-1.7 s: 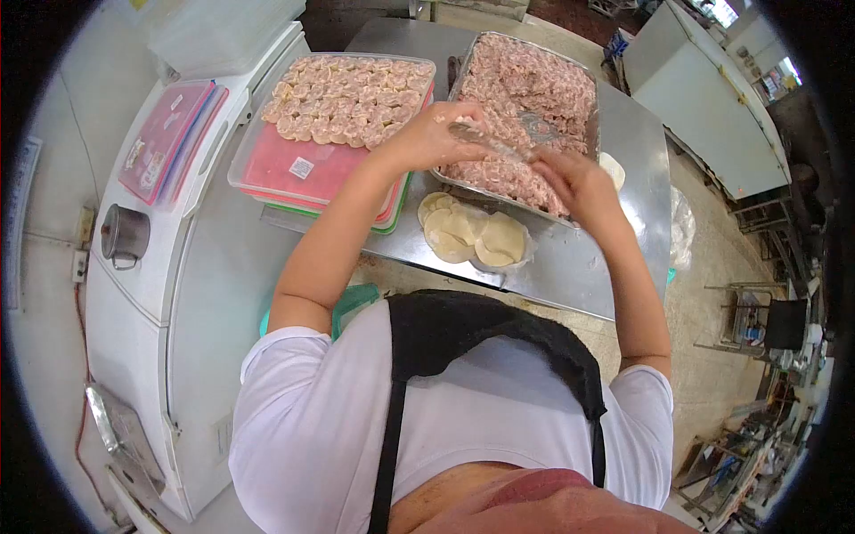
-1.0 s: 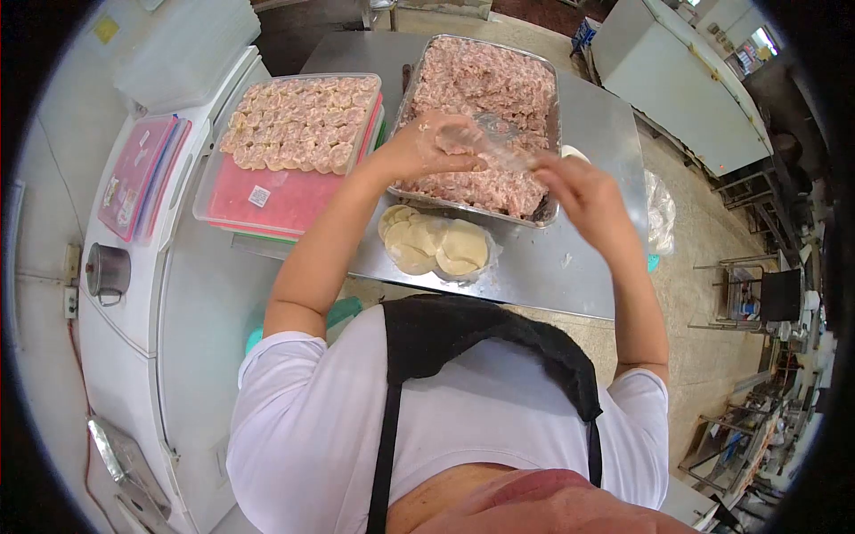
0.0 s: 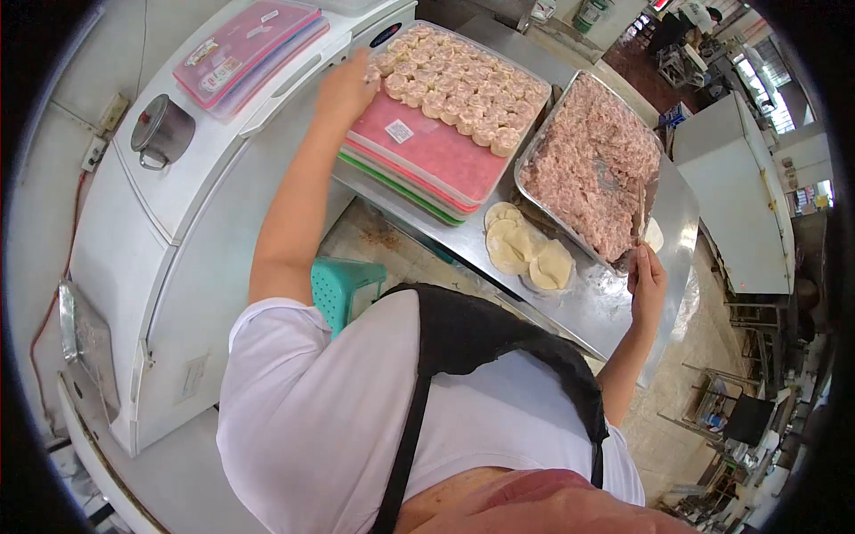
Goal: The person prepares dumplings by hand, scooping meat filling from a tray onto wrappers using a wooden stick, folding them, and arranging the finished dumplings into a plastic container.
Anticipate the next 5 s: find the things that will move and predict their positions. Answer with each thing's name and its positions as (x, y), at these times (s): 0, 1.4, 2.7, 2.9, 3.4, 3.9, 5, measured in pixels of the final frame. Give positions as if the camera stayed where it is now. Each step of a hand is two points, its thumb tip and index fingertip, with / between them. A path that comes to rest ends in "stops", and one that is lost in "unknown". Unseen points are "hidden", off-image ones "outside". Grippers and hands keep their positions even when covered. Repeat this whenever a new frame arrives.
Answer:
flat spreading stick: (641, 224) (650, 240) (648, 257) (629, 263) (613, 259) (613, 263) (589, 203)
left hand: (376, 77)/(368, 51) (411, 69)/(423, 51) (582, 277)/(587, 264) (572, 271)/(576, 258) (573, 244)/(571, 237) (575, 263)/(577, 261) (583, 245)/(581, 248)
right hand: (641, 244)/(633, 236) (646, 264)/(637, 255) (663, 252)/(667, 255) (641, 270)/(642, 273) (627, 267)/(626, 271) (623, 261)/(629, 271) (599, 204)/(601, 211)

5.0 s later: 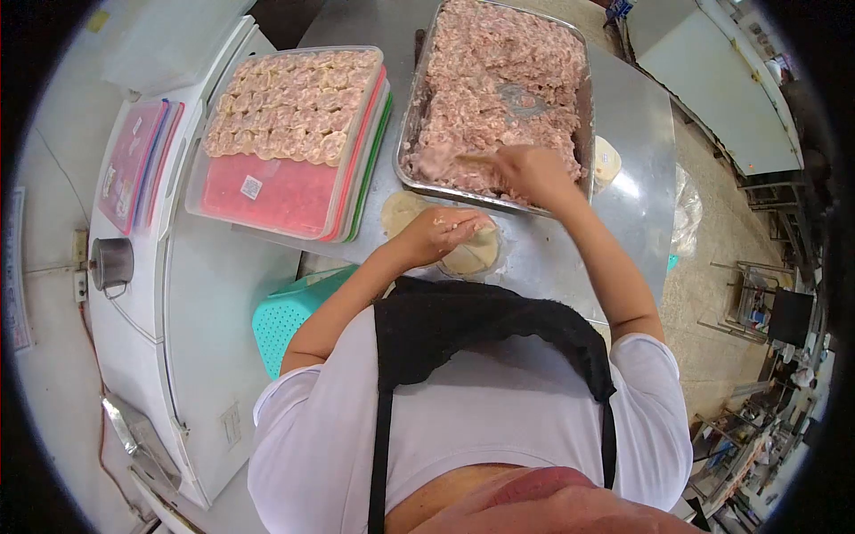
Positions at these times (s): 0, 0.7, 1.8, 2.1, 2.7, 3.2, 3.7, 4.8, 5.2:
flat spreading stick: (484, 160) (538, 127) (484, 186) (511, 154) (546, 169) (560, 175) (577, 137) (567, 145) (553, 138)
dumpling wrapper / meat dumpling: (477, 235) (464, 223) (403, 182) (422, 143) (438, 128) (470, 135) (498, 126) (524, 111) (522, 123)
left hand: (477, 224)/(482, 225) (467, 215)/(473, 214) (376, 163)/(394, 150) (404, 134)/(417, 116) (423, 113)/(433, 99) (439, 102)/(485, 101) (448, 92)/(493, 92) (536, 141)/(538, 97) (542, 150)/(544, 127)
right hand: (495, 158)/(506, 162) (550, 125)/(561, 131) (494, 184)/(503, 183) (520, 163)/(516, 166) (540, 183)/(545, 187) (571, 189)/(574, 178) (605, 150)/(603, 146) (595, 160)/(586, 148) (590, 151)/(580, 139)

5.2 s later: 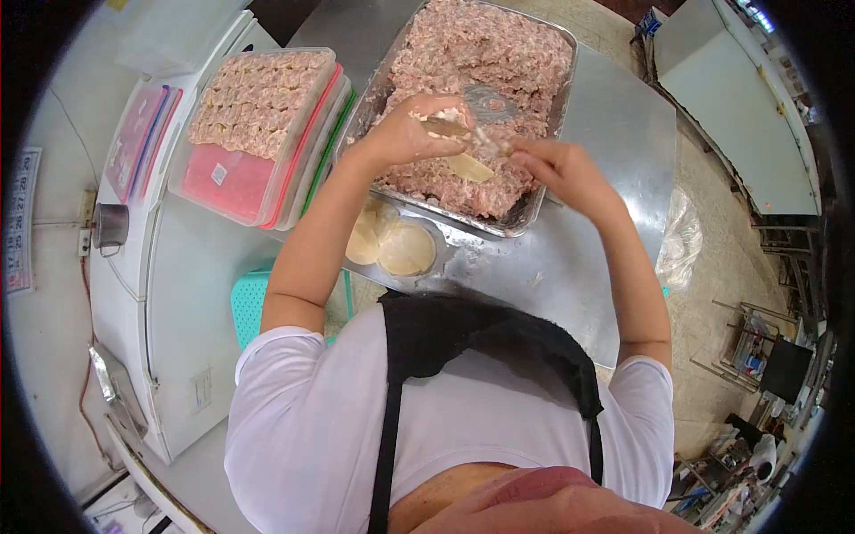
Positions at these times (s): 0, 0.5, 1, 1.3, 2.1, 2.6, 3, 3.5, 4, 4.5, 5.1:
flat spreading stick: (478, 138) (482, 127) (398, 175) (299, 179) (425, 243) (457, 222) (427, 202) (434, 214) (523, 192) (497, 181) (471, 170)
dumpling wrapper / meat dumpling: (449, 121) (431, 117) (362, 158) (283, 161) (254, 168) (263, 170) stops
round dumpling wrapper: (469, 167) (469, 167) (469, 167) (469, 167) (469, 167) (469, 167) (469, 167) (469, 167) (474, 171) (400, 117) (380, 150)
left hand: (463, 150)/(471, 126) (442, 144)/(423, 93) (376, 188)/(391, 142) (286, 193)/(292, 146) (251, 181)/(246, 149) (263, 187)/(262, 134) (249, 181)/(251, 127) (244, 167)/(252, 126) (439, 189)/(453, 175) (393, 96)/(406, 87) (365, 137)/(372, 126)
right hand: (520, 152)/(516, 139) (514, 160)/(511, 143) (433, 207)/(438, 183) (331, 201)/(338, 175) (418, 272)/(425, 259) (461, 254)/(462, 242) (435, 242)/(441, 231) (435, 251)/(439, 239) (546, 220)/(542, 237) (539, 142)/(541, 145) (484, 186)/(492, 186)

